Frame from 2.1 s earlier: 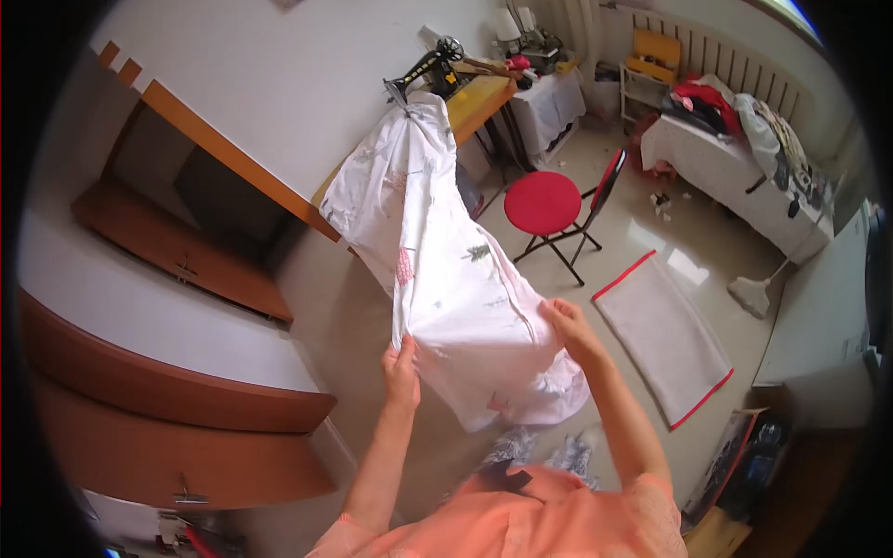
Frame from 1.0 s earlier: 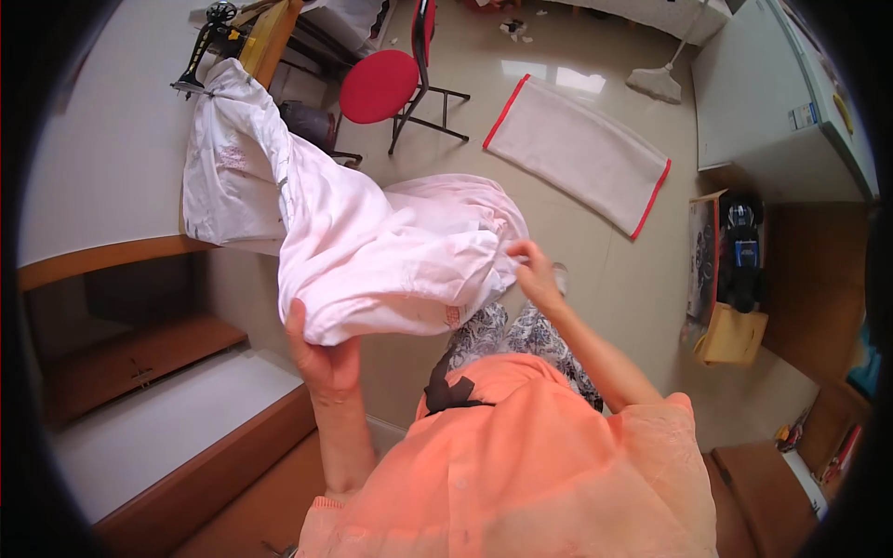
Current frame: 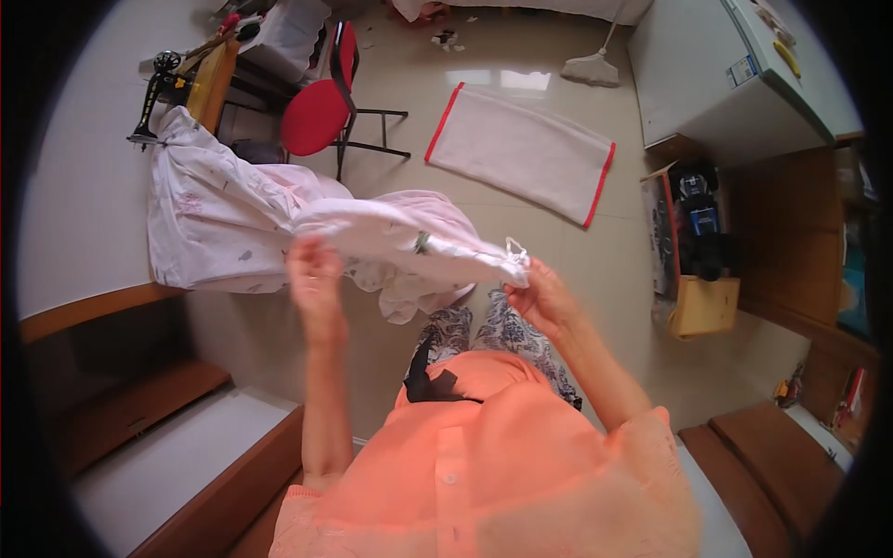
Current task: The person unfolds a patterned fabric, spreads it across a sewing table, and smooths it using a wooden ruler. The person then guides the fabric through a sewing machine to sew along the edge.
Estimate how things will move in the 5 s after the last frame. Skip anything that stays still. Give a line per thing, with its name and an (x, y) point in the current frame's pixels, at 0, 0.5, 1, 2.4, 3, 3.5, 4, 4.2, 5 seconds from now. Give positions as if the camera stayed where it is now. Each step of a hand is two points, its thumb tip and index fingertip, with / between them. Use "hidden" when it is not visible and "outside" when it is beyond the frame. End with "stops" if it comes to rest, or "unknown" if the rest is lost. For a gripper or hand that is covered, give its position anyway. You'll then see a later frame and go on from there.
white and pink patterned fabric: (321, 223) (335, 220) (345, 230) (328, 253) (326, 253) (370, 252) (362, 261) (364, 262) (354, 256)
left hand: (325, 252)/(320, 238) (496, 308)/(498, 281) (518, 322)/(513, 309) (487, 310)/(488, 306) (504, 326)/(503, 321) (398, 346)/(397, 335) (389, 347)/(389, 325) (393, 341)/(396, 322) unknown
right hand: (517, 262)/(507, 258) (515, 290)/(509, 279) (527, 285)/(526, 280) (512, 308)/(522, 307) (519, 321)/(522, 313) (459, 420)/(464, 413) (446, 432)/(446, 422) (442, 432)/(445, 420) (437, 409)/(441, 399)

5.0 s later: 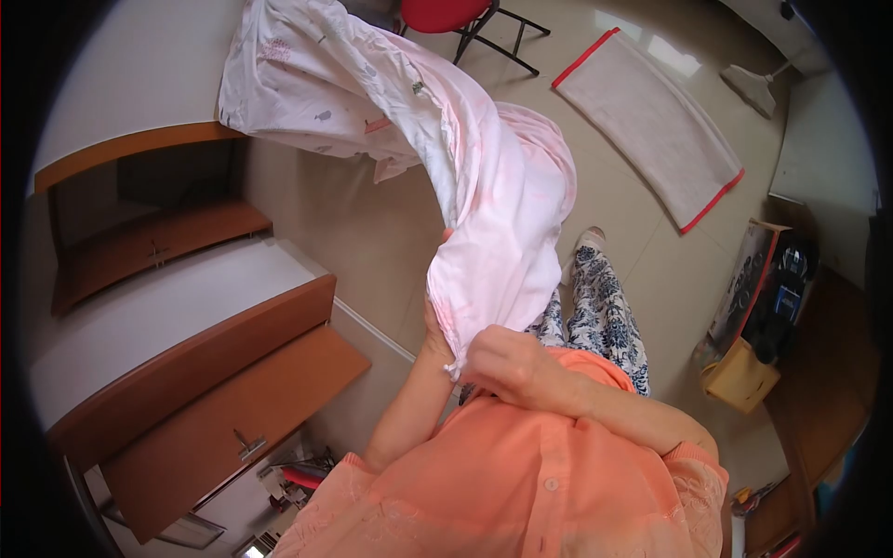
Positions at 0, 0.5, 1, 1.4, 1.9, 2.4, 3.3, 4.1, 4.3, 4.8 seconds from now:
white and pink patterned fabric: (446, 160) (430, 146) (415, 126) (425, 111) (414, 105) (519, 182) (514, 120) (471, 46) (261, 21) (285, 49)
right hand: (468, 377)/(478, 370) (497, 357)/(497, 347) (774, 395)/(767, 384) (766, 446)/(765, 436) (759, 450)/(759, 442) (750, 443)/(755, 436) unknown

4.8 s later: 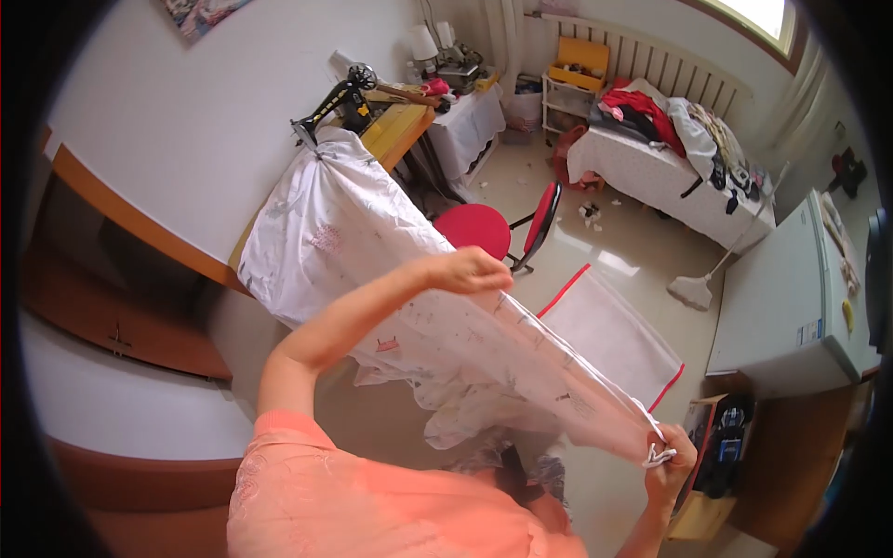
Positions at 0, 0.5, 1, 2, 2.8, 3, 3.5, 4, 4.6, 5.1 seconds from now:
white and pink patterned fabric: (433, 328) (405, 288) (405, 294) (401, 293) (426, 301) (429, 300) (372, 301) (320, 212) (319, 166) (350, 182)
left hand: (505, 283)/(502, 288) (446, 246)/(449, 246) (437, 265)/(441, 258) (418, 260)/(414, 253) (414, 216)/(416, 217) (396, 204)/(398, 204) (401, 249)/(398, 249) (445, 241)/(443, 239) (387, 180)/(379, 174) (358, 134)/(357, 133)
right hand: (655, 439)/(653, 434) (640, 451)/(640, 447) (639, 459)/(640, 449) (648, 427)/(648, 420) (647, 350)/(648, 348) (654, 326)/(649, 326) (586, 299)/(592, 311) (441, 249)/(453, 247) (473, 233)/(484, 234) (540, 258)/(547, 257)

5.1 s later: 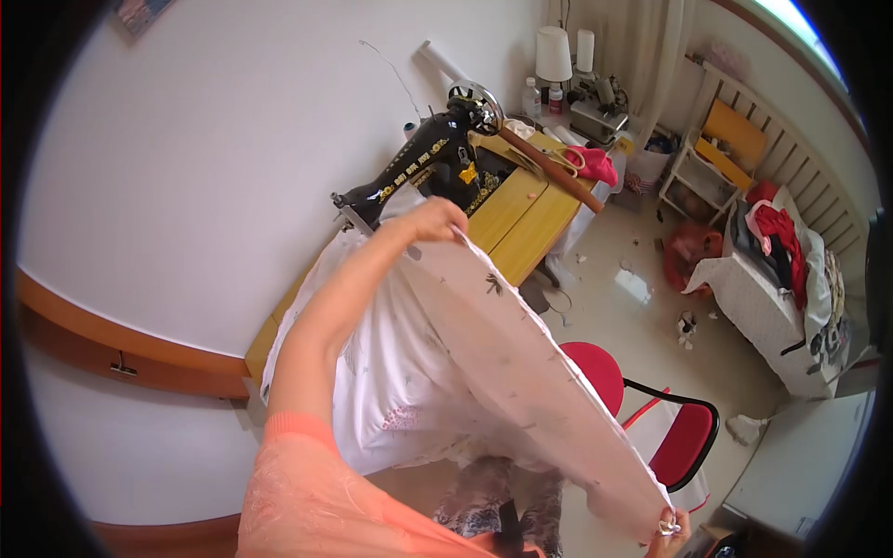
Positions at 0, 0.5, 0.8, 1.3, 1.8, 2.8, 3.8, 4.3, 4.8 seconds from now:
white and pink patterned fabric: (446, 356) (473, 346) (488, 357) (483, 391) (515, 538) (465, 493) (361, 346) (362, 347) (333, 311)
left hand: (463, 244)/(460, 237) (434, 183)/(437, 182) (431, 188)/(434, 187) (455, 348)/(451, 326) (575, 525)/(525, 511) (347, 530)/(340, 518) (297, 375)/(288, 368) (298, 376)/(291, 370) (298, 381)/(297, 371)
right hand: (663, 519)/(668, 511) (690, 495)/(684, 503) (686, 485)/(686, 488) (691, 460)/(683, 465) (625, 507)/(609, 506) (734, 409)/(713, 408) (486, 319)/(481, 316) (435, 269)/(433, 274) (397, 263)/(398, 265)

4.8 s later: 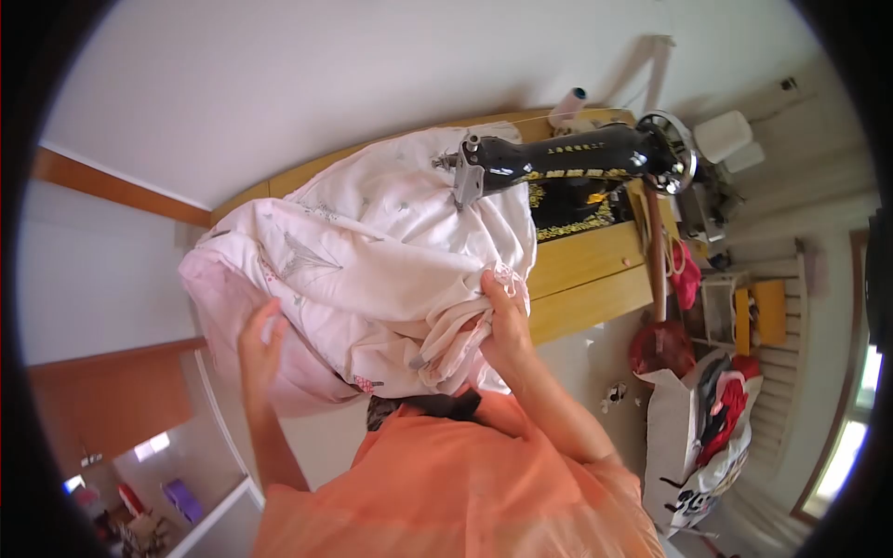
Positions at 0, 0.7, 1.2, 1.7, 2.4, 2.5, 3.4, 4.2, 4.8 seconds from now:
white and pink patterned fabric: (370, 272) (380, 266) (404, 264) (472, 399) (433, 333) (420, 308) (413, 278) (395, 248) (406, 266)
left hand: (280, 321)/(280, 303) (366, 305)/(360, 280) (366, 305)/(361, 280) (442, 429)/(420, 368) (387, 261)/(378, 245) (362, 218)/(348, 206) (258, 166)/(254, 165) (302, 92)/(303, 83) (328, 166)/(330, 156)
right hand: (486, 272)/(482, 267) (466, 258)/(453, 259) (469, 259)/(460, 259) (554, 395)/(539, 382) (570, 317)/(569, 315) (558, 280)/(565, 281) (535, 184)/(537, 180) (503, 103)/(506, 103) (501, 133)/(500, 123)

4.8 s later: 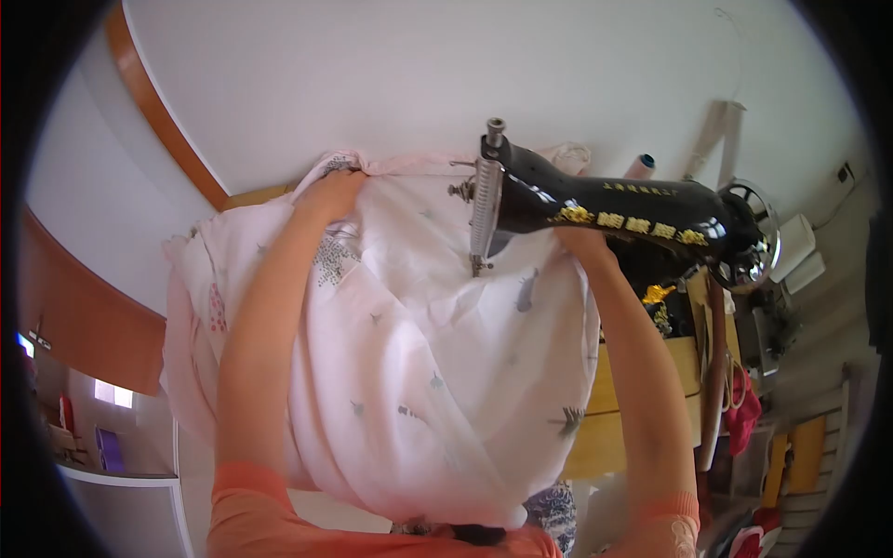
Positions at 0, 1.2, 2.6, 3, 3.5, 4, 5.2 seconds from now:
white and pink patterned fabric: (398, 335) (360, 421) (425, 472) (389, 385) (361, 374) (336, 363) (334, 419)
left hand: (351, 192)/(358, 184) (275, 389)/(278, 347) (284, 529)/(285, 533) (256, 452)/(230, 440) unknown
right hand: (552, 201)/(554, 190) (514, 534)/(502, 504) (612, 554)/(611, 538) (588, 504)/(597, 490) unknown

